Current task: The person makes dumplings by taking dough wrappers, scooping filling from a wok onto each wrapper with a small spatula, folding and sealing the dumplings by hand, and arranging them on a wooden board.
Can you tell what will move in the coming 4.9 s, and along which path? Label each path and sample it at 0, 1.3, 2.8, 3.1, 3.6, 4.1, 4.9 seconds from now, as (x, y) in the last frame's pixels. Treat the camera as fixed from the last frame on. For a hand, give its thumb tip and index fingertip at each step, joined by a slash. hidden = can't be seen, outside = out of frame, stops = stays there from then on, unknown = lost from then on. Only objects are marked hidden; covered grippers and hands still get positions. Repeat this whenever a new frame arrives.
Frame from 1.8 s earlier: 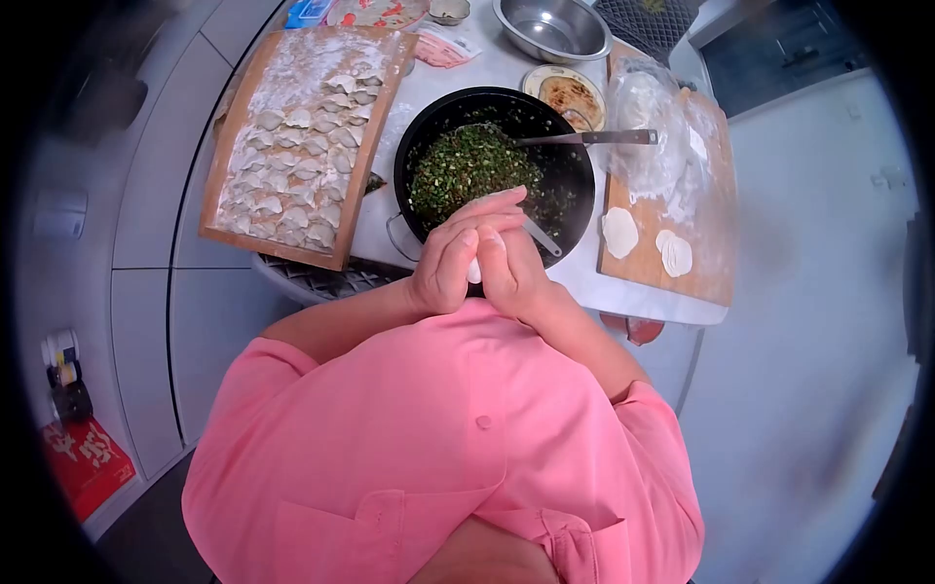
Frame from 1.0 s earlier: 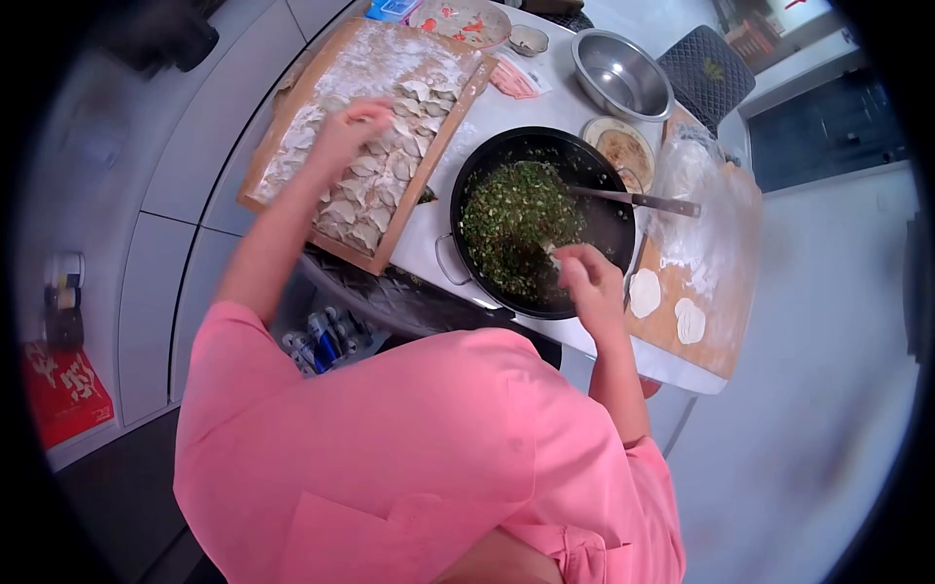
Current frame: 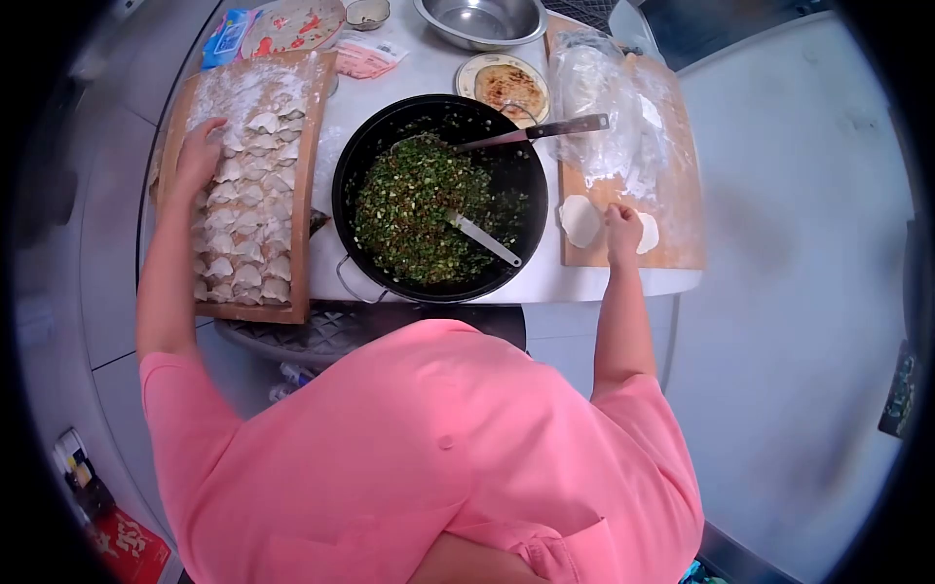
small metal spatula: (484, 239) (484, 239) (461, 249) (454, 244) (437, 214) (449, 211) hidden
dough wrapper made into a dumpling: (580, 220) (579, 221) (342, 257) (344, 257) (400, 224) (359, 209) (398, 266)
left hand: (219, 142)/(221, 124) (217, 183)/(217, 162) (326, 247)/(342, 223) (330, 247)/(345, 225) (372, 208)/(400, 195) (331, 192)/(358, 179) (376, 228)/(419, 221)
right hand: (611, 206)/(609, 207) (591, 222)/(597, 226) (477, 253)/(474, 249) (462, 247)/(454, 249) (456, 237)/(444, 216) (487, 250)/(467, 222) (428, 287)/(424, 280)

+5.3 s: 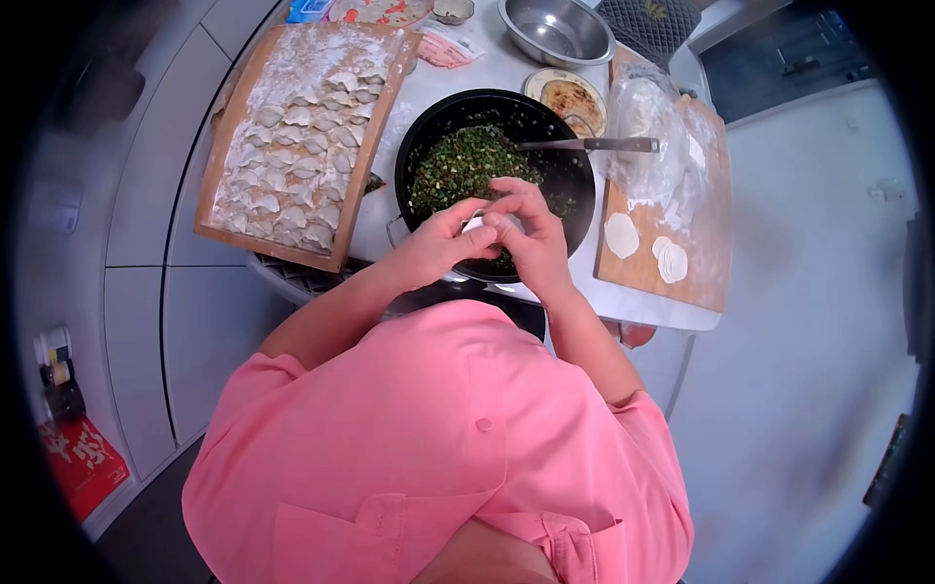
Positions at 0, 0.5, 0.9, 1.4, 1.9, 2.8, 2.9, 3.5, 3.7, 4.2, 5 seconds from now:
dough wrapper made into a dumpling: (484, 226) (483, 230) (473, 239) (486, 248) (494, 229) (368, 54) (384, 52) stops
left hand: (494, 226)/(502, 213) (471, 218)/(495, 207) (476, 236)/(508, 219) (488, 209)/(521, 203) (479, 210)/(487, 159) (371, 45)/(370, 45) (381, 47)/(379, 47) (375, 54)/(378, 39) (365, 45)/(368, 31) (342, 116)/(347, 102) (331, 82)/(342, 66)
right hand: (491, 226)/(492, 219) (485, 244)/(483, 221) (491, 219)/(465, 236) (507, 214)/(471, 254) (504, 221)/(481, 227) (547, 213)/(559, 198) (554, 211)/(564, 200) (640, 215)/(638, 218) (643, 238)/(644, 241) (627, 218)/(634, 221) (634, 225)/(638, 229)

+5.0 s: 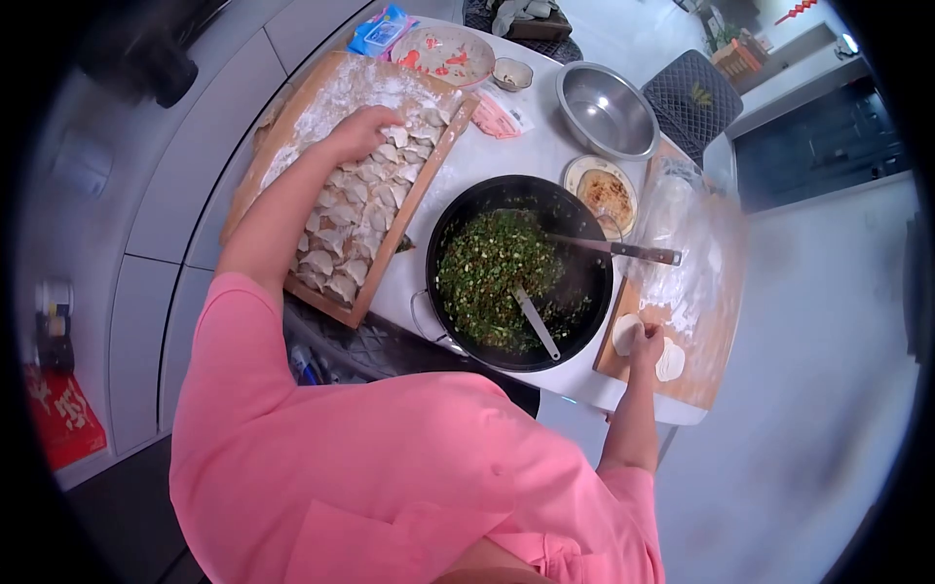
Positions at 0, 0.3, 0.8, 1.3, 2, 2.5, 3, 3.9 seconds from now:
dough wrapper made into a dumpling: (625, 334) (625, 334) (625, 334) (625, 334) (625, 334) (627, 345) (632, 346) (637, 356)
left hand: (382, 133)/(397, 119) (393, 137)/(406, 129) (394, 137)/(403, 124) (378, 132)/(388, 108) (373, 173)/(383, 147) (375, 216)/(384, 189) (413, 267)/(427, 239) (638, 363)/(650, 347)
right hand: (641, 325)/(644, 329) (640, 326)/(644, 330) (639, 322)/(640, 323) (643, 333)/(647, 328) (642, 347)/(642, 337) (647, 349)/(646, 349) (644, 355)/(653, 349) (640, 358)/(650, 350)

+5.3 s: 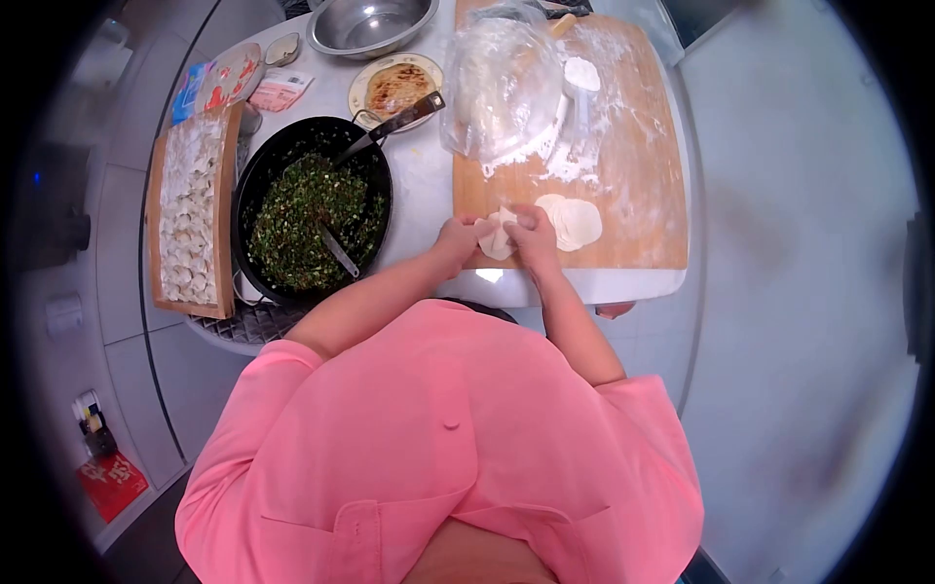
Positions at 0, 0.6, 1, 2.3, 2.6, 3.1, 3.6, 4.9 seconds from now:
small metal spatula: (339, 251) (339, 251) (339, 251) (339, 251) (339, 251) (336, 241) (334, 231) (258, 238)
dough wrapper made into a dumpling: (497, 235) (478, 220) (486, 221) (485, 220) (473, 204) (355, 183) (245, 272) (291, 219)
round dough wrapper: (507, 223) (548, 221) (555, 219) stops
left hand: (489, 224)/(493, 225) (467, 209)/(464, 206) (474, 213)/(469, 206) (466, 186)/(470, 187) (429, 154)/(492, 170) (313, 179)/(339, 166) (209, 272)/(219, 255) (239, 223)/(252, 209)
right hand: (506, 225)/(515, 212) (573, 211)/(576, 202) (578, 168)/(578, 158) (601, 160)/(604, 160) (500, 168)/(503, 172) (393, 215)/(394, 206) (349, 233)/(350, 226) (288, 268)/(260, 240)

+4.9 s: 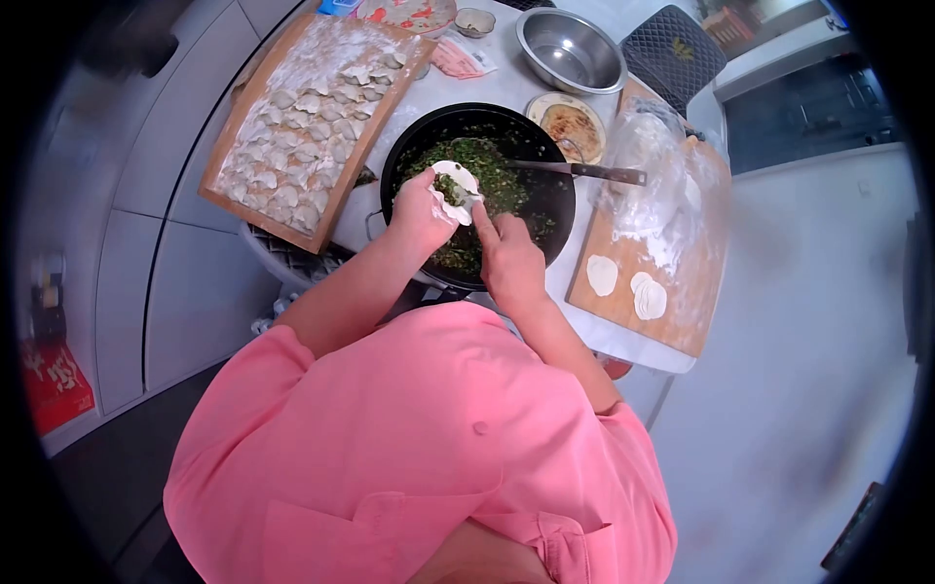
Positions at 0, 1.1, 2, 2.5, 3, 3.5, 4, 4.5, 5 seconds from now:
small metal spatula: (467, 200) (484, 209) (493, 211) hidden hidden hidden hidden hidden hidden
dough wrapper made into a dumpling: (454, 191) (444, 205) (421, 171) (461, 205) (473, 211) (473, 217) (469, 230) (467, 243) (462, 245)
left hand: (433, 169)/(457, 164) (425, 179)/(453, 174) (394, 151)/(421, 139) (450, 181)/(479, 181) (464, 200)/(484, 193) (475, 215)/(494, 201) (474, 200)/(494, 203) (469, 202)/(501, 205) (455, 206)/(481, 210)
right hand: (494, 247)/(484, 206) (503, 226)/(494, 208) (512, 244)/(506, 216) (470, 232)/(474, 217) (473, 224)/(502, 168) (471, 213)/(467, 193) (492, 199)/(462, 240) (487, 204)/(461, 246) (473, 202)/(452, 244)

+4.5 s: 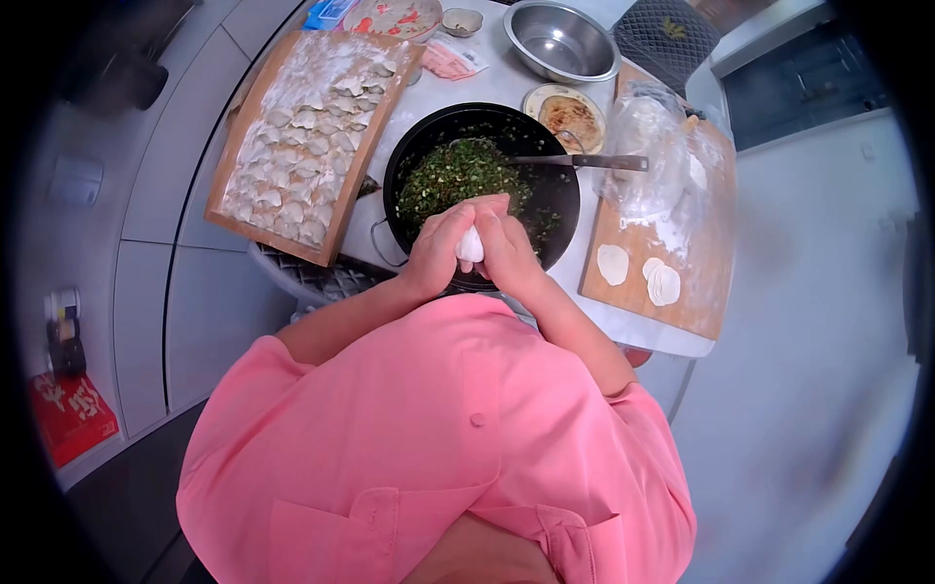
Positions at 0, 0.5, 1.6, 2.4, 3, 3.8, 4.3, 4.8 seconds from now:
small metal spatula: hidden hidden (506, 234) (506, 234) (506, 234) (493, 238) (480, 222) (462, 215)
dough wrapper made into a dumpling: (470, 245) (463, 248) (360, 64) stops
round dough wrapper: (612, 264) (612, 264) (612, 264) (611, 261) (464, 195) (392, 217) (398, 223) (436, 196)
left hand: (467, 205)/(500, 204) (453, 210)/(480, 211) (354, 67)/(361, 61) (363, 58)/(369, 44) (465, 182)/(482, 174) (390, 210)/(403, 195) (392, 213)/(399, 205) (409, 166)/(440, 164)
right hand: (485, 205)/(463, 248) (472, 205)/(455, 247) (543, 191)/(515, 205) (626, 271)/(629, 278) (518, 212)/(528, 205) (506, 244)/(505, 245) (494, 227)/(485, 230) (499, 258)/(479, 224)

